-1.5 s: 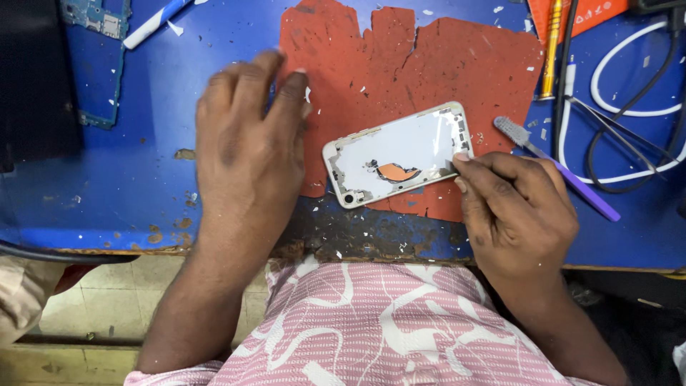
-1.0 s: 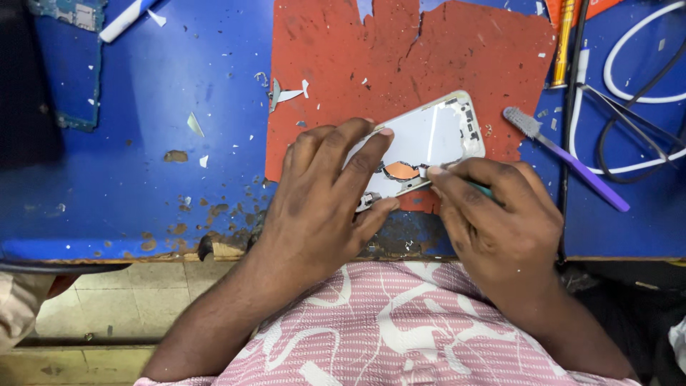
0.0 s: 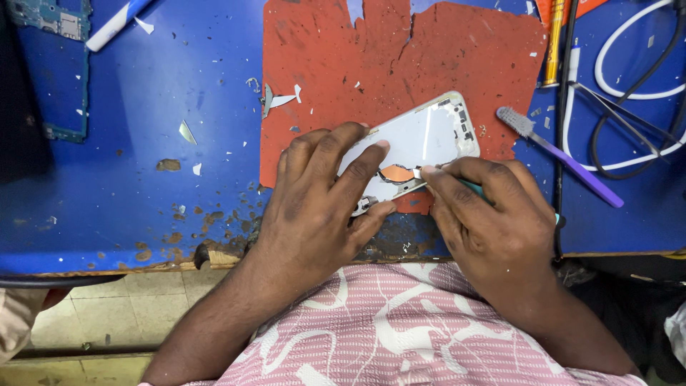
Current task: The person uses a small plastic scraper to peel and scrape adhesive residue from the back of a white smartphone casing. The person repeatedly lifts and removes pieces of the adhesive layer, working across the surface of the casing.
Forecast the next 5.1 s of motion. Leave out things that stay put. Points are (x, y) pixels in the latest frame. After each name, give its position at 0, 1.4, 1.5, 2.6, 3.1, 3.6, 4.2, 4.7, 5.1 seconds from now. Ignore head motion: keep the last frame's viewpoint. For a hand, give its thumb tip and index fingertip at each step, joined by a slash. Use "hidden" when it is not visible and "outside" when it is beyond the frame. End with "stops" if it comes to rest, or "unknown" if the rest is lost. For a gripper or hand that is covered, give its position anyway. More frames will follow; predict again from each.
teal-handled scraper: (475, 188) (476, 183) (477, 182) (423, 170) (421, 170) (416, 167) (445, 160) (447, 166) (467, 182)
left hand: (391, 211)/(381, 146) (386, 212)/(383, 148) (385, 212)/(382, 147) (388, 212)/(383, 148) (386, 211)/(386, 148) (401, 190)/(394, 150) (331, 122)/(333, 95) (375, 196)/(364, 130) (392, 213)/(376, 133)
right hand: (436, 195)/(429, 168) (434, 187)/(430, 165) (433, 186)/(431, 163) (434, 177)/(428, 157) (431, 178)/(427, 157) (427, 170)/(424, 154) (452, 161)/(451, 141) (461, 174)/(461, 155) (429, 192)/(417, 168)

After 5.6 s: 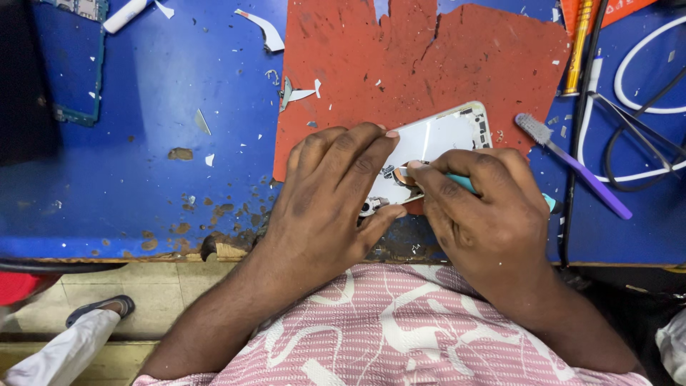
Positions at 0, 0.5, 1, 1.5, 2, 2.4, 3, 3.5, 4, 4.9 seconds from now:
teal-handled scraper: (463, 182) (462, 183) (462, 184) (532, 162) (347, 226) (310, 232) (490, 148) (488, 185) (489, 190) (491, 191)
left hand: (402, 215)/(390, 139) (401, 215)/(389, 141) (397, 214)/(388, 141) (173, 179)/(169, 162) outside/(109, 206) outside/(69, 264) (229, 190)/(216, 197) (413, 207)/(419, 125) (410, 216)/(408, 135) (409, 222)/(403, 137)
right hand: (422, 192)/(415, 165) (422, 194)/(415, 165) (420, 191)/(412, 162) (535, 185)/(536, 158) (343, 244)/(301, 212) (309, 246)/(267, 214) (494, 161)/(492, 142) (454, 195)/(442, 167) (450, 198)/(442, 166) (453, 193)/(443, 166)

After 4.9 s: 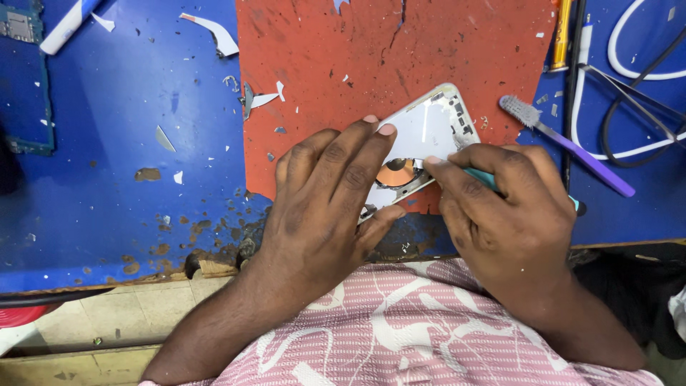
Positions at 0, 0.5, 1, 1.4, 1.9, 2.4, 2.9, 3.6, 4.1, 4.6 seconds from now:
teal-handled scraper: (483, 179) (476, 185) (472, 184) (473, 184) (469, 184) (460, 183) (465, 176) (462, 175) (464, 171) (475, 172)
left hand: (403, 217)/(386, 131) (401, 218)/(386, 133) (401, 217)/(384, 133) (401, 217)/(384, 133) (397, 218)/(381, 131) (391, 212)/(376, 125) (390, 203)/(377, 118) stops
right hand: (445, 184)/(432, 157) (442, 195)/(429, 163) (445, 196)/(426, 160) (448, 198)/(429, 160) (442, 196)/(424, 157) (439, 198)/(421, 157) (437, 182)/(426, 148) (436, 183)/(424, 149) (445, 181)/(425, 147) (444, 182)/(429, 150)

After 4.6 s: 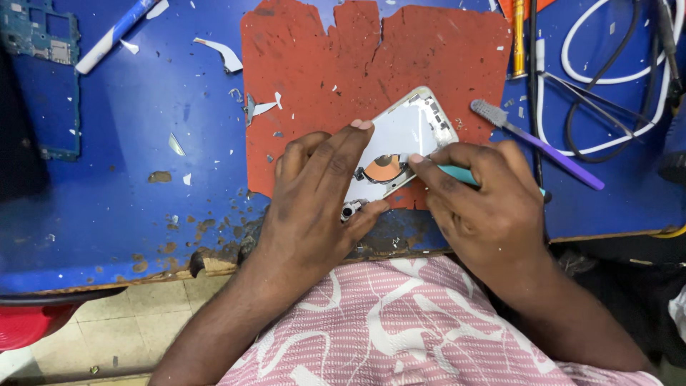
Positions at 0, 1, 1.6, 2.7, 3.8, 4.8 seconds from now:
teal-handled scraper: (460, 174) (463, 173) (451, 178) (447, 184) (448, 175) (443, 180)
right hand: (433, 186)/(416, 155) (436, 179)/(421, 148) (427, 195)/(411, 156) (422, 195)/(408, 158) (435, 198)/(412, 154) (424, 200)/(409, 156)

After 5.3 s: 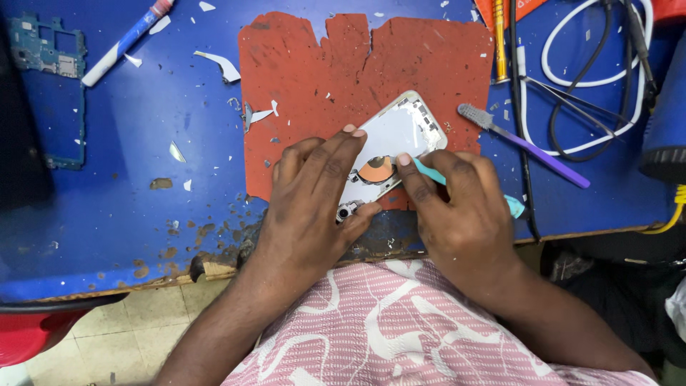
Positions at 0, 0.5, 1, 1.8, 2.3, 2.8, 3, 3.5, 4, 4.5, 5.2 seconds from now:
teal-handled scraper: (435, 176) (433, 178) (438, 176) (457, 166) (471, 169) (437, 183) (428, 181) (431, 179) (430, 180) (428, 178) (439, 170)
right hand: (426, 194)/(400, 156) (416, 193)/(399, 156) (418, 187)/(402, 155) (433, 179)/(411, 153) (438, 179)/(418, 152) (404, 197)/(386, 173) (402, 197)/(386, 173) (400, 197)/(387, 173) (393, 194)/(383, 169) (393, 189)/(383, 168) (408, 180)/(391, 156)

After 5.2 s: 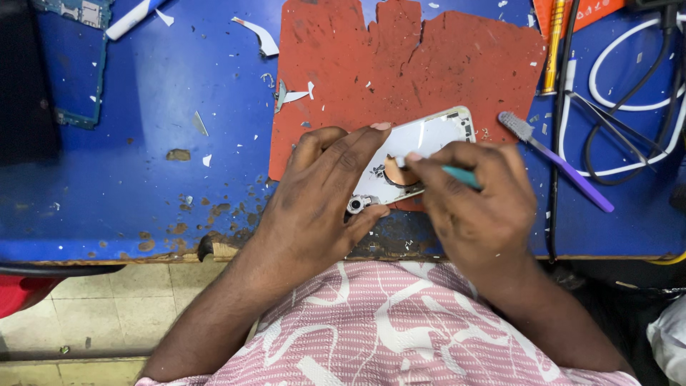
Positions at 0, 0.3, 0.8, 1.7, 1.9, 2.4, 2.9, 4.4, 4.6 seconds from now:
teal-handled scraper: (461, 176) (473, 172) (448, 167) (458, 178) (457, 176) (457, 178) (511, 178) (445, 183) (446, 184)
left hand: (387, 217)/(380, 128) (386, 202)/(389, 128) (376, 182)/(383, 151) (392, 204)/(380, 135) (394, 216)/(385, 137) (394, 216)/(385, 144) (391, 191)/(386, 151) (386, 215)/(374, 153) (389, 217)/(374, 156)
right hand: (425, 181)/(415, 155) (439, 176)/(428, 151) (468, 179)/(464, 157) (426, 191)/(408, 159) (424, 191)/(408, 158) (418, 187)/(408, 157) (459, 171)/(450, 150) (408, 201)/(399, 169) (412, 202)/(400, 168)

